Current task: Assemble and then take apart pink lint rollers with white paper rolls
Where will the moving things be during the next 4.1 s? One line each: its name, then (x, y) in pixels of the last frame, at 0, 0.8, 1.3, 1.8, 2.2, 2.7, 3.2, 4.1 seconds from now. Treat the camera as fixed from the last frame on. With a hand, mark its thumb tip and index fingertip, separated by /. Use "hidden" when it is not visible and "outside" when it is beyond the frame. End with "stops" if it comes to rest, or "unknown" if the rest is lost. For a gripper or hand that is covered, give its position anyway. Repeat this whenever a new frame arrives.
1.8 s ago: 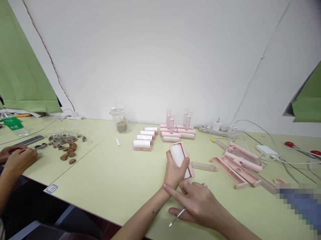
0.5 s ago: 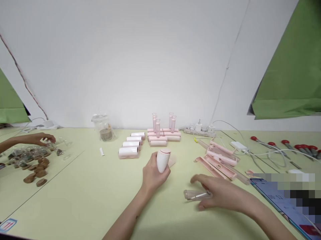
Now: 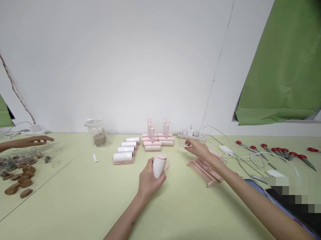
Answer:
small metal screwdriver: (185, 146) (178, 168) (178, 164) (176, 170) (176, 170) (183, 156) (179, 155) (171, 152)
white paper roll: (159, 167) (163, 171) (164, 172) (165, 174) (165, 172) (175, 159) (182, 156) (158, 157)
pink roller frame: (162, 157) (167, 163) (168, 164) (169, 166) (168, 163) (179, 153) hidden hidden
left hand: (160, 172)/(157, 161) (164, 177)/(163, 163) (166, 179)/(164, 168) (166, 180)/(166, 165) (164, 177)/(164, 164) (173, 164)/(173, 153) (178, 162)/(180, 150) (157, 161)/(159, 150)
right hand: (187, 148)/(187, 146) (180, 170)/(173, 160) (187, 168)/(177, 160) (182, 176)/(172, 162) (179, 173)/(170, 159) (186, 160)/(179, 149) (190, 157)/(183, 153) (167, 154)/(164, 152)

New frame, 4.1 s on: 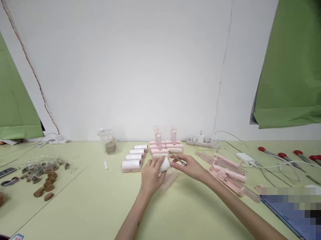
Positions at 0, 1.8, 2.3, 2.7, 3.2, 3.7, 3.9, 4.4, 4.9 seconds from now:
small metal screwdriver: (177, 159) (189, 138) (199, 153) (206, 163) (213, 174) (186, 159) (190, 165) (189, 174) (189, 192)
white paper roll: (164, 165) (167, 157) (161, 177) (127, 173) stops
translucent roller cover: (170, 180) (170, 180) (165, 183) (128, 179) (124, 179) stops
white paper roll: (160, 155) (160, 155) (160, 155) (160, 155) (162, 156) (166, 171) (164, 177) (160, 180) (153, 184)
pink roller frame: (160, 151) (160, 151) (160, 151) (160, 151) (161, 151) (164, 166) (164, 173) (158, 175) (150, 178)
translucent pink roller handle: (159, 140) (159, 140) (159, 140) (159, 140) (159, 140) (164, 155) (174, 164) (177, 173) (186, 188)
left hand: (163, 169)/(165, 157) (174, 161)/(169, 150) (162, 185)/(160, 172) (126, 177)/(129, 165) (159, 157)/(155, 147) (162, 172)/(162, 164) (166, 181)/(168, 170) (178, 184)/(175, 164) (186, 189)/(186, 188)
right hand: (173, 162)/(170, 160) (187, 142)/(182, 145) unknown

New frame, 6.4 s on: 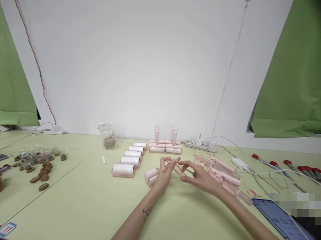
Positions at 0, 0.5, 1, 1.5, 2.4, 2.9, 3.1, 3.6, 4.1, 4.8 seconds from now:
small metal screwdriver: (189, 171) (204, 160) (168, 174) (185, 193) (183, 182) (182, 178) (185, 176) (190, 172) (189, 174) (197, 173)
white paper roll: (154, 179) (154, 179) (167, 181) (170, 175) (166, 191) (175, 187) (183, 181) (188, 172) (194, 168) (207, 168)
pink roller frame: (152, 173) (152, 173) (165, 174) (178, 183) (170, 192) (177, 190) (181, 185) (186, 179) (188, 174) (185, 174)
translucent pink roller handle: (177, 168) (201, 160) hidden hidden hidden hidden hidden hidden hidden hidden
left hand: (175, 160)/(171, 162) (154, 185)/(145, 169) (166, 187)/(162, 173) (158, 166)/(168, 166) (169, 186)/(165, 177) (175, 182)/(170, 179) (180, 177)/(176, 174) (186, 174)/(180, 171) (186, 176)/(182, 171) (193, 170)/(186, 168)
right hand: (182, 174)/(180, 164) (206, 161)/(205, 160) (166, 175)/(165, 173) (186, 182)/(174, 177) (181, 183)/(178, 182) (186, 182)/(176, 171) (187, 178)/(180, 168) (193, 174)/(186, 165) (192, 176)/(185, 166) (194, 172)/(186, 169)

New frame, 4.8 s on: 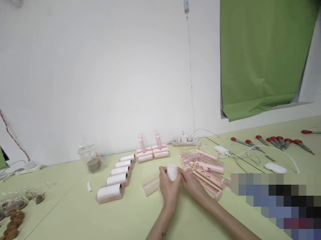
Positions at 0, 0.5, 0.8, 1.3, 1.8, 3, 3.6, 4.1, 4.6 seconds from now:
small metal screwdriver: (183, 173) (188, 170) (157, 165) (150, 170) (169, 191) (179, 175) (156, 236) (185, 174) (182, 174)
white paper roll: (172, 173) (164, 178) (138, 181) (128, 187) (153, 186) (164, 187) (147, 177) (159, 180) (163, 215)
translucent roller cover: (151, 184) (151, 184) (146, 170) (143, 177) (167, 199) (175, 200) (175, 200) (175, 200) (170, 222)
round pink end cap: hidden (158, 215) (158, 215) (158, 215) (158, 215) (158, 215) (159, 220) (167, 202) hidden
round pink end cap: hidden hidden (138, 172) (123, 173) (157, 177) (176, 185) (168, 202) (168, 202) hidden
left hand: (178, 171)/(171, 171) (171, 176)/(165, 173) (144, 176)/(138, 174) (129, 175)/(127, 174) (156, 188)/(152, 178) (160, 191)/(163, 179) (149, 179)/(146, 170) (163, 185)/(158, 172) (164, 225)/(168, 204)
right hand: (181, 173)/(175, 171) (183, 169)/(186, 177) (156, 169)/(152, 165) (153, 183)/(153, 175) (177, 197)/(170, 193) (177, 188)/(173, 182) (166, 228)/(162, 226) (183, 175)/(185, 181) (178, 175)/(179, 180)

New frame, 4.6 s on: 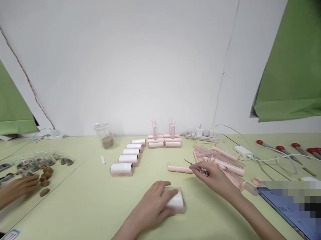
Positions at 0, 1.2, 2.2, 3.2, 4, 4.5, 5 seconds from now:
small metal screwdriver: (197, 167) (174, 137) (184, 167) (188, 163) (191, 160) (207, 161) (175, 170)
white paper roll: (172, 200) (115, 177) stops
translucent roller cover: (178, 208) (115, 183) stops
white paper roll: (173, 145) (170, 147) (150, 172) (154, 177) (147, 173) (150, 173) (162, 181)
pink roller frame: (173, 140) (169, 143) (157, 169) (163, 176) (155, 171) (158, 171) (169, 183)
translucent pink roller handle: (173, 130) (177, 135) (173, 161) (179, 172) (170, 164) (173, 166) (177, 180)
left hand: (172, 209)/(178, 192) (153, 187)/(146, 165) (157, 165)/(161, 165) (167, 183)/(166, 174) (155, 167)/(158, 164) (158, 168)/(161, 170) (172, 182)/(169, 175)
right hand: (193, 167)/(192, 172) (171, 137)/(174, 138) (180, 170)/(180, 171) (191, 162)/(193, 174) (196, 163)/(194, 166) (208, 161)/(210, 167) (183, 177)/(176, 169)

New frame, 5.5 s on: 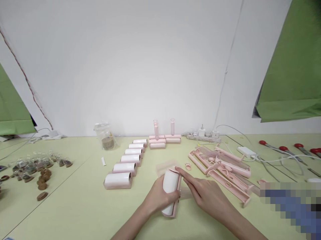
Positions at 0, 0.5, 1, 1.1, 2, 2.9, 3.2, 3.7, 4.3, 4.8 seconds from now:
small metal screwdriver: (180, 174) (189, 169) (194, 166) (207, 162) (204, 165) (173, 177) (177, 170) (195, 161) (190, 164) (206, 147)
white paper roll: (170, 189) (180, 178) (173, 180) (170, 177) (130, 168) (145, 172) (145, 174) (151, 178) (172, 182) (162, 164)
pink roller frame: (178, 193) (188, 184) (183, 182) (180, 177) (140, 166) (154, 171) (155, 173) (162, 179) (188, 188) (203, 161)
translucent pink roller handle: (186, 193) (191, 186) (195, 181) (195, 176) (203, 166) hidden hidden hidden hidden hidden
translucent roller cover: (165, 167) (165, 167) (165, 167) (165, 167) (165, 167) (177, 183) stops
left hand: (179, 193)/(179, 183) (189, 177)/(182, 169) (183, 175)/(173, 170) (180, 172)/(172, 168) (141, 159)/(137, 155) (154, 167)/(146, 160) (154, 168)/(147, 161) (162, 175)/(155, 167) (181, 175)/(172, 169) (165, 155)/(162, 158)
right hand: (190, 182)/(177, 169) (194, 172)/(185, 160) (198, 169)/(194, 170) (200, 168)/(204, 173) (197, 170)/(195, 169) (175, 179)/(171, 174) (176, 170)/(172, 166) (189, 161)/(193, 162) (181, 162)/(177, 163) (205, 147)/(205, 145)

